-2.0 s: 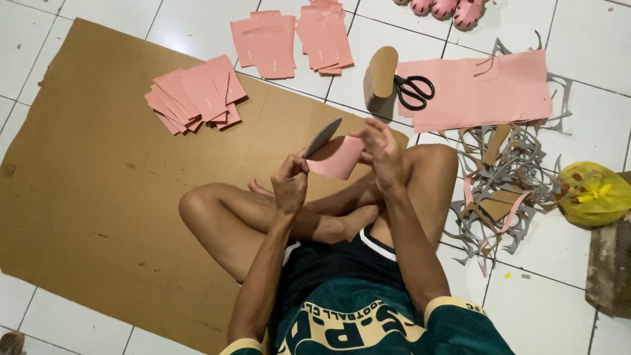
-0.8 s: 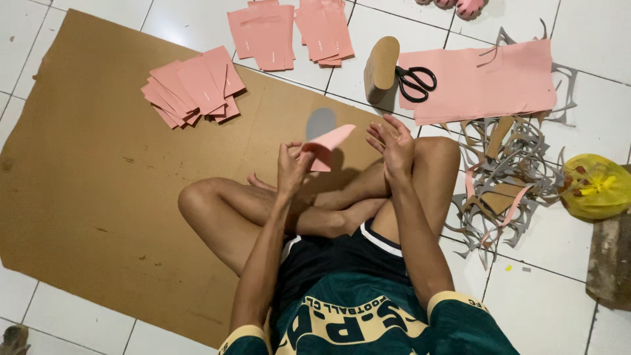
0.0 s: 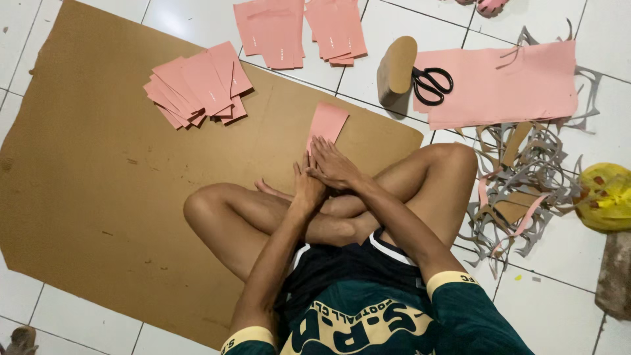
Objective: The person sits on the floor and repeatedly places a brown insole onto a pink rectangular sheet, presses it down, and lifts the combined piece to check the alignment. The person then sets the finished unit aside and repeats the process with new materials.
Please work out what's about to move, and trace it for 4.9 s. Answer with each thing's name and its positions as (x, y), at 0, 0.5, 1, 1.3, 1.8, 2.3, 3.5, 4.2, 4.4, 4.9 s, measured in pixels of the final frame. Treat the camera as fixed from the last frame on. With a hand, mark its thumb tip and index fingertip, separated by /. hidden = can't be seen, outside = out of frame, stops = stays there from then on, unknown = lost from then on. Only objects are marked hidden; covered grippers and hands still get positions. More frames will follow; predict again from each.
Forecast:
pink rectangular sheet: (326, 128) (324, 136) (325, 129) (324, 127) (308, 139) (308, 136) (310, 120) (320, 114) (330, 107) (332, 84)
grey-faced insole: hidden hidden hidden hidden hidden hidden hidden (321, 112) (331, 107) (333, 86)
left hand: (331, 187)/(322, 154) (340, 195)/(323, 157) (339, 191)/(322, 158) (340, 195)/(322, 160) (317, 147)/(317, 131) (308, 177)/(297, 150) (321, 150)/(315, 147) (303, 144)/(311, 140) (308, 147)/(315, 140) (300, 128)/(309, 123)
right hand: (305, 170)/(312, 139) (311, 140)/(321, 110) (319, 146)/(324, 120) (308, 145)/(312, 115) (388, 113)/(369, 103) (291, 175)/(294, 144) (338, 139)/(339, 130) (348, 138)/(342, 139) (352, 136)/(347, 137) (347, 125)/(342, 123)

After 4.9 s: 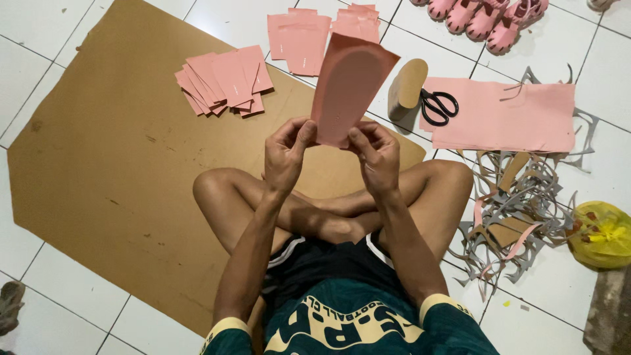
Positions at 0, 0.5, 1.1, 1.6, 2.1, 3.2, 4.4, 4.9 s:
pink rectangular sheet: (347, 89) (352, 31) (316, 109) (334, 146) (336, 151) (349, 161) (332, 126) (326, 117)
grey-faced insole: (348, 91) (352, 31) (317, 110) (335, 144) (343, 111) hidden (345, 91) (334, 80)
left hand: (313, 124)/(321, 121) (316, 94)/(318, 78) (298, 133)/(295, 120) (331, 148)/(328, 141) (329, 150)/(323, 125) (341, 165)/(332, 137) (329, 152)/(329, 151) (315, 144)/(317, 139)
right hand: (356, 129)/(352, 127) (374, 70)/(367, 65) (364, 101)/(361, 90) (353, 116)/(353, 103) (354, 127)/(354, 121) (354, 126)/(364, 112) (339, 128)/(343, 118) (352, 106)/(349, 89)

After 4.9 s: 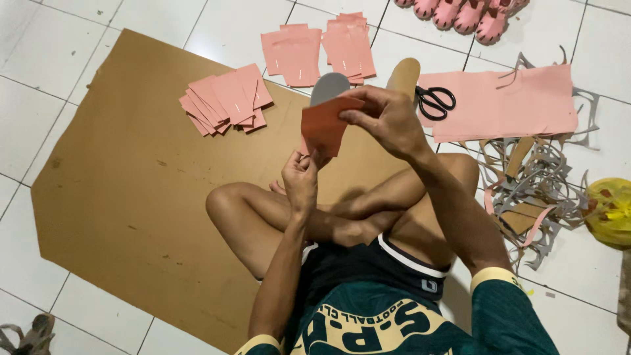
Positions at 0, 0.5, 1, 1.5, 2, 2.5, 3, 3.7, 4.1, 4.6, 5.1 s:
pink rectangular sheet: (325, 124) (336, 103) (329, 86) (333, 80) (338, 87) (330, 151) (329, 147) (331, 153) (323, 142) (331, 142) (325, 149)
left hand: (318, 152)/(319, 147) (327, 146)/(332, 147) (322, 135)/(326, 134) (328, 133)/(331, 130) (333, 137)/(336, 136) (334, 192)/(313, 172) (342, 209)/(334, 176) (349, 190)/(334, 168) (326, 158)/(316, 140) (320, 165)/(316, 142) (325, 166)/(317, 146)
right hand: (349, 110)/(345, 94) (359, 67)/(359, 60) (351, 47)/(353, 40) (353, 38)/(357, 31) (356, 40)/(369, 33) (351, 133)/(374, 118) (314, 182)/(323, 152) (351, 106)/(341, 104) (350, 150)/(361, 129) (305, 173)/(314, 143) (311, 132)/(327, 107)

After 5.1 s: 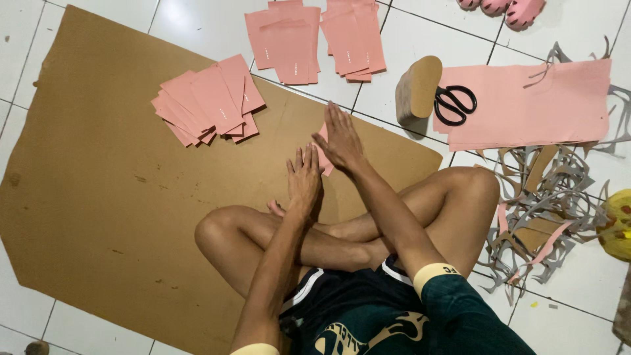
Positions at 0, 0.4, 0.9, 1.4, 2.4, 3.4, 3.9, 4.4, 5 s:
pink rectangular sheet: (324, 146) (331, 136) (327, 143) (340, 135) (213, 99) (196, 104) stops
pink rectangular sheet: hidden hidden hidden hidden hidden (288, 56) (287, 56) (289, 53) (263, 44)
left hand: (324, 164)/(314, 141) (320, 163)/(315, 137) (327, 161)/(316, 138) (327, 161)/(305, 150) (256, 126)/(237, 101) (309, 81)/(294, 71) (308, 79)/(297, 78) (305, 77)/(299, 80) (253, 61)/(253, 65)
right hand: (309, 131)/(326, 99) (310, 174)/(314, 141) (316, 127)/(329, 100) (360, 138)/(362, 134) (336, 166)/(339, 163) (325, 185)/(327, 183) (322, 169)/(325, 164) (311, 103)/(300, 70) (307, 102)/(303, 74)

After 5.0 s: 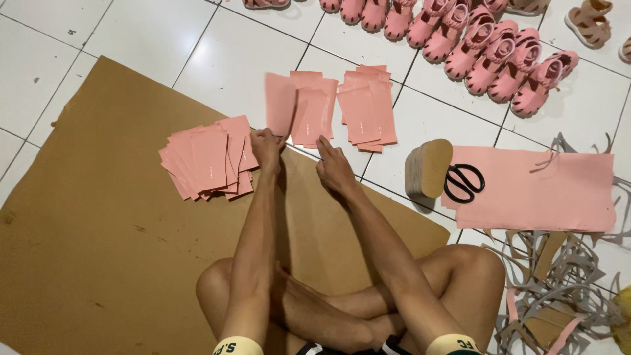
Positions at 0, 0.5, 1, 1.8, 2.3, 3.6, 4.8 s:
pink rectangular sheet: (280, 104) (253, 109) (254, 109) (356, 205) (352, 209) (355, 207) (305, 131)
left hand: (268, 119)/(268, 122) (269, 129)/(260, 125) (271, 128)/(266, 127) (340, 227)/(337, 226) (332, 226)/(335, 224) (336, 222)/(336, 217) (282, 151)/(276, 138)
right hand: (317, 160)/(315, 134) (317, 196)/(322, 171) (317, 205)/(323, 185) (343, 212)/(345, 204) (375, 202)/(368, 195) (368, 197)/(367, 194) (350, 218)/(354, 208)

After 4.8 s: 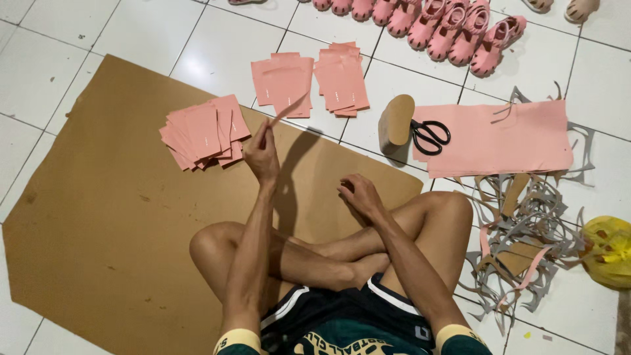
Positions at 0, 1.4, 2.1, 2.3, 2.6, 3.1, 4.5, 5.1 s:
pink rectangular sheet: (289, 107) (288, 93) stops
pink rectangular sheet: hidden (330, 87) (325, 152) (323, 170) (327, 178) (304, 181) (329, 176) (326, 177)
pink rectangular sheet: hidden hidden (307, 108) (314, 159) (330, 162) (369, 114) (358, 87) (358, 87)
brown insole: (399, 119) (398, 122) (390, 130) (382, 149) (344, 172) (393, 104) (357, 167) (373, 170)
left hand: (268, 125)/(263, 114) (342, 112)/(337, 105) (294, 110)/(288, 101) (293, 170)/(289, 163) (323, 187)/(326, 182) (292, 192)/(289, 184) (321, 190)/(317, 179) (306, 174)/(302, 159)
right hand: (336, 185)/(340, 177) (374, 146)/(395, 130) (386, 148)/(399, 140) (378, 160)/(384, 155) (325, 185)/(336, 171) (375, 112)/(385, 107) (335, 170)/(344, 159) (372, 163)/(371, 157)

